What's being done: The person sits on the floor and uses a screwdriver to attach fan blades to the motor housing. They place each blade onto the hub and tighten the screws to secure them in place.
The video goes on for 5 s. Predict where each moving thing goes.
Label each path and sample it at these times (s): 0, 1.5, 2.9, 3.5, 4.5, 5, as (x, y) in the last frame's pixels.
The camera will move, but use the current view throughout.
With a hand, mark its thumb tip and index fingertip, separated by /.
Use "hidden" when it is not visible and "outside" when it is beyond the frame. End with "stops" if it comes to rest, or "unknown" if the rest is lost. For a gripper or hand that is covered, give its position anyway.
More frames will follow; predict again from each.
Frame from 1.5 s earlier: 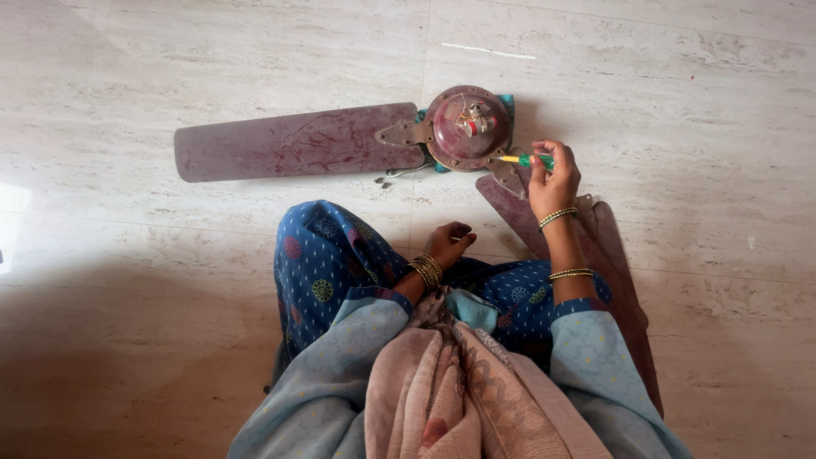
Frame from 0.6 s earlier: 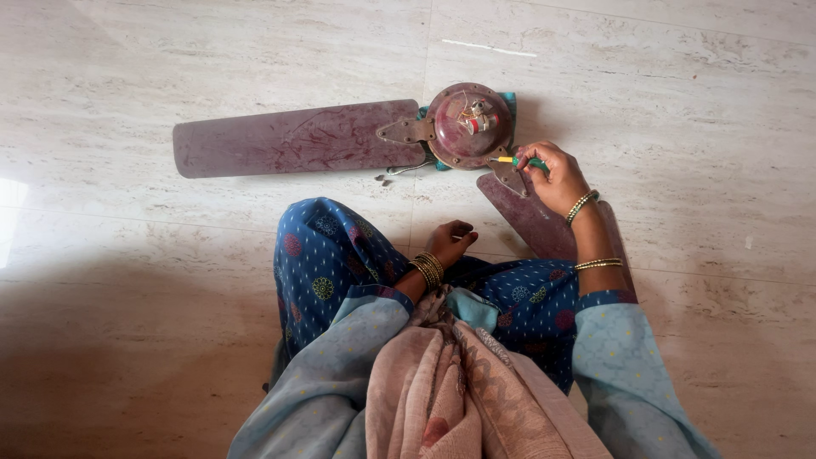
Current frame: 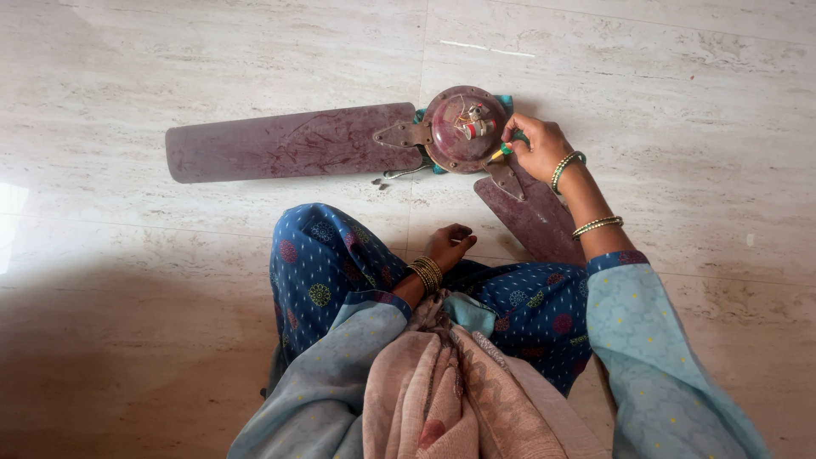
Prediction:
green-handled screwdriver: (506, 149) (509, 154) (508, 153) (523, 160) (463, 226) (339, 240)
left hand: (474, 238)/(469, 232) (476, 242)/(469, 236) (476, 244)/(469, 238) (472, 240)/(466, 232) (469, 231)/(461, 228) (323, 211)/(348, 219)
right hand: (515, 142)/(510, 137) (516, 150)/(515, 133) (502, 157)/(504, 147) (524, 155)/(536, 147) (485, 229)/(474, 227) (420, 268)/(411, 261)

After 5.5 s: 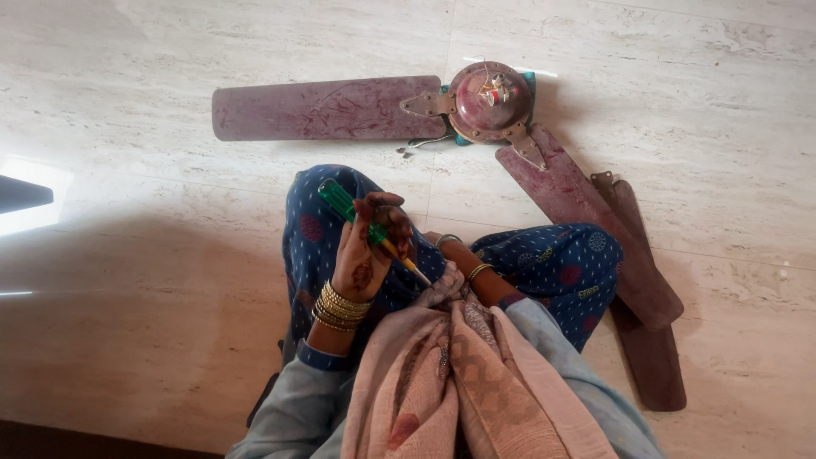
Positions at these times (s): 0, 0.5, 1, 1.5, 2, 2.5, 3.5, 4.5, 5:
green-handled screwdriver: (372, 231) (382, 238) (383, 220) (382, 206) (378, 173) (367, 161) (357, 146) (363, 132) (364, 138)
left hand: (353, 203)/(396, 204) (373, 213)/(412, 214) (372, 197)/(410, 195) (380, 181)/(405, 181) (380, 150)/(395, 155) (357, 132)/(356, 148) (338, 131)/(358, 134) (344, 114)/(363, 118) (345, 119)/(366, 126)
right hand: (424, 253)/(422, 252) (420, 249)/(421, 249) (425, 231)/(428, 231) (425, 219)/(422, 216) (537, 196)/(527, 190) (548, 175)/(540, 176) (559, 162)/(548, 163) (565, 187)/(597, 207) (616, 195)/(598, 196)

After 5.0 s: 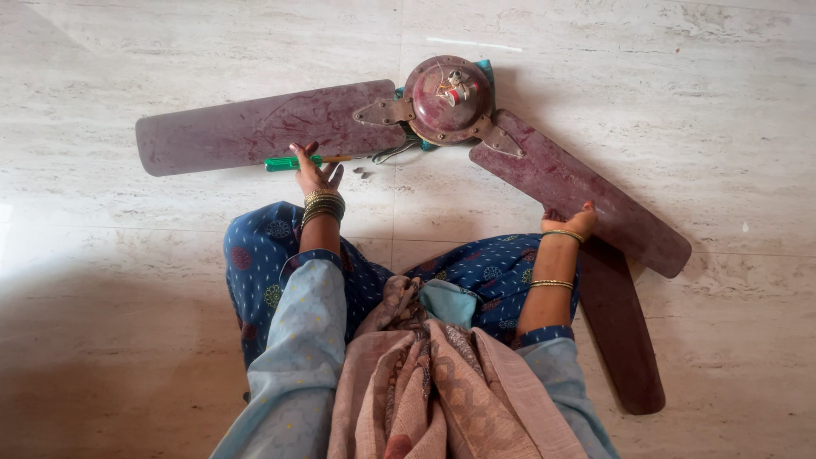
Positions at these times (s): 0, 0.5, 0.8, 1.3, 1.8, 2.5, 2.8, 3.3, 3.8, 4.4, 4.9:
green-handled screwdriver: (315, 161) (322, 163) (334, 168) (435, 244) (453, 258) (583, 304) (586, 315) (543, 297) (529, 313) (718, 328) (707, 349)
maroon fan motor with two blades: (447, 99) (446, 93) (447, 94) (446, 100) (436, 110) (437, 99) (430, 98) (421, 103) (432, 91) (414, 94) (441, 102)
left hand: (289, 144)/(316, 144) (297, 144)/(328, 148) (316, 142)/(344, 153) (435, 222)/(447, 222) (457, 242)/(461, 242) (489, 242)/(486, 240) (468, 238)/(464, 237) (396, 224)/(401, 222) (415, 226)/(416, 223) (494, 232)/(496, 225) (517, 214)/(516, 219)
right hand: (592, 201)/(574, 200) (631, 207)/(614, 199) (610, 230)/(597, 221) (555, 275)/(541, 258) (516, 293)/(493, 277) (551, 319)/(545, 309) (554, 323)/(545, 312) (521, 310)/(514, 303) (493, 327)/(499, 332) (708, 325)/(727, 310) (698, 334)/(704, 335)

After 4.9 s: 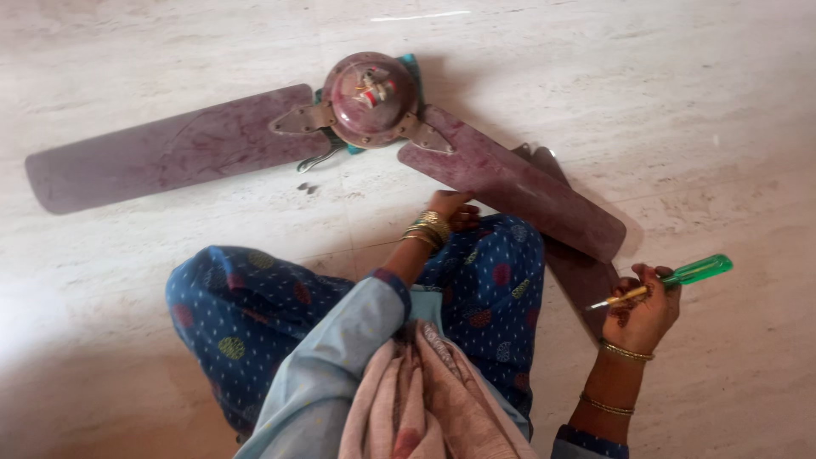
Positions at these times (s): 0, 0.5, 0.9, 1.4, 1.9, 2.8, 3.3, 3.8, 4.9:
green-handled screwdriver: (663, 283) (630, 349) (635, 348) (571, 320) (604, 333) (443, 90) (432, 58) (441, 64) (423, 94)
maroon fan motor with two blades: (370, 99) (361, 110) (361, 110) (361, 110) (361, 110) (361, 110) (365, 112) (366, 116) (373, 146)
single maroon fan blade: (580, 268) (590, 268) (596, 259) (597, 254) (639, 219) outside outside outside (372, 24)
left hand: (470, 194)/(472, 199) (393, 216)/(394, 217) (484, 179)/(482, 176) (527, 162)/(523, 154) (563, 157)/(565, 156) (376, 84)/(372, 80) (380, 78)/(348, 67) (377, 94)/(349, 72) (366, 111)/(341, 87)
right hand: (652, 270)/(659, 270) (605, 332)/(636, 338) (624, 321)/(627, 332) (579, 306)/(572, 301) (620, 320)/(616, 319) (433, 77)/(438, 79) (425, 54)/(427, 50) (431, 60)/(433, 58) (410, 99)/(419, 96)

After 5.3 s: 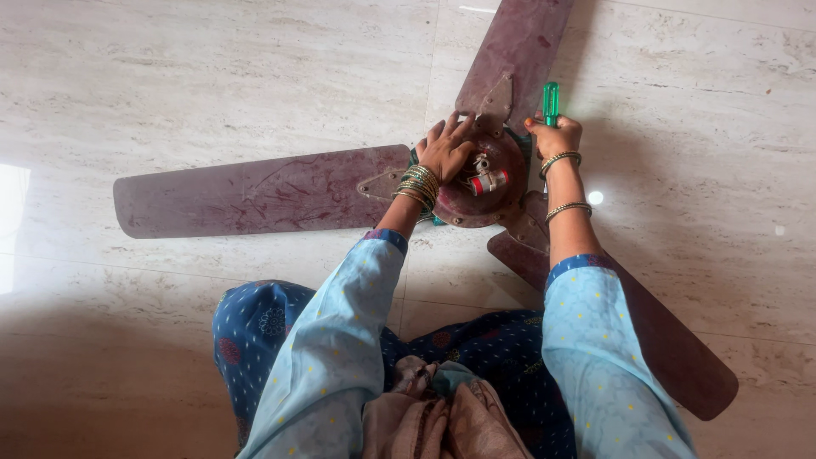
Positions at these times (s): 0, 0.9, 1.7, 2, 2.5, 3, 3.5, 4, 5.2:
green-handled screwdriver: (551, 128) (628, 222) (453, 284) (445, 282) stops
maroon fan motor with two blades: (477, 176) (503, 140) (486, 163) stops
single maroon fan blade: (516, 51) (533, 61) (533, 61) (533, 61) (533, 61) (533, 61) (518, 52) stops
small metal screws: hidden hidden hidden hidden hidden (422, 247) (531, 108) (529, 113) hidden
left hand: (470, 148)/(470, 117) (478, 134)/(471, 112) (389, 186)/(381, 172) (392, 184)/(382, 172) (404, 192)/(394, 176) (452, 150)/(449, 136) (485, 87)/(463, 70) (465, 81)/(472, 70) (468, 89)/(471, 82)
right hand: (526, 122)/(534, 117) (613, 192)/(608, 187) (402, 283)/(403, 256) (367, 260)/(377, 222) (407, 257)/(400, 252) (427, 256)/(419, 248) (531, 111)/(531, 101) (531, 115)/(529, 105) (512, 110)/(506, 102)

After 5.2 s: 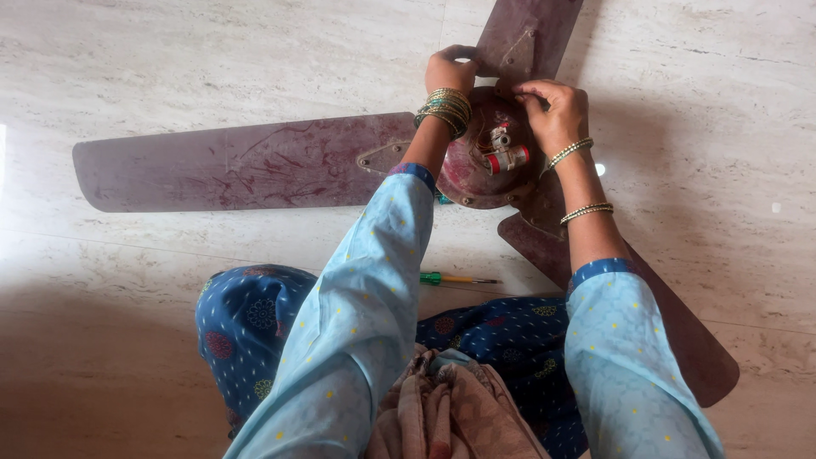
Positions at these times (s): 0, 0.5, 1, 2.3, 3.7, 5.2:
single maroon fan blade: (533, 26) (533, 31) (538, 34) (546, 13) stops
left hand: (473, 61)/(476, 52) (473, 61)/(479, 51) (475, 62)/(478, 51) (528, 167)/(506, 110) stops
right hand: (525, 94)/(519, 86) (524, 104)/(518, 97) (519, 105)/(518, 99) (519, 108)/(516, 101) stops

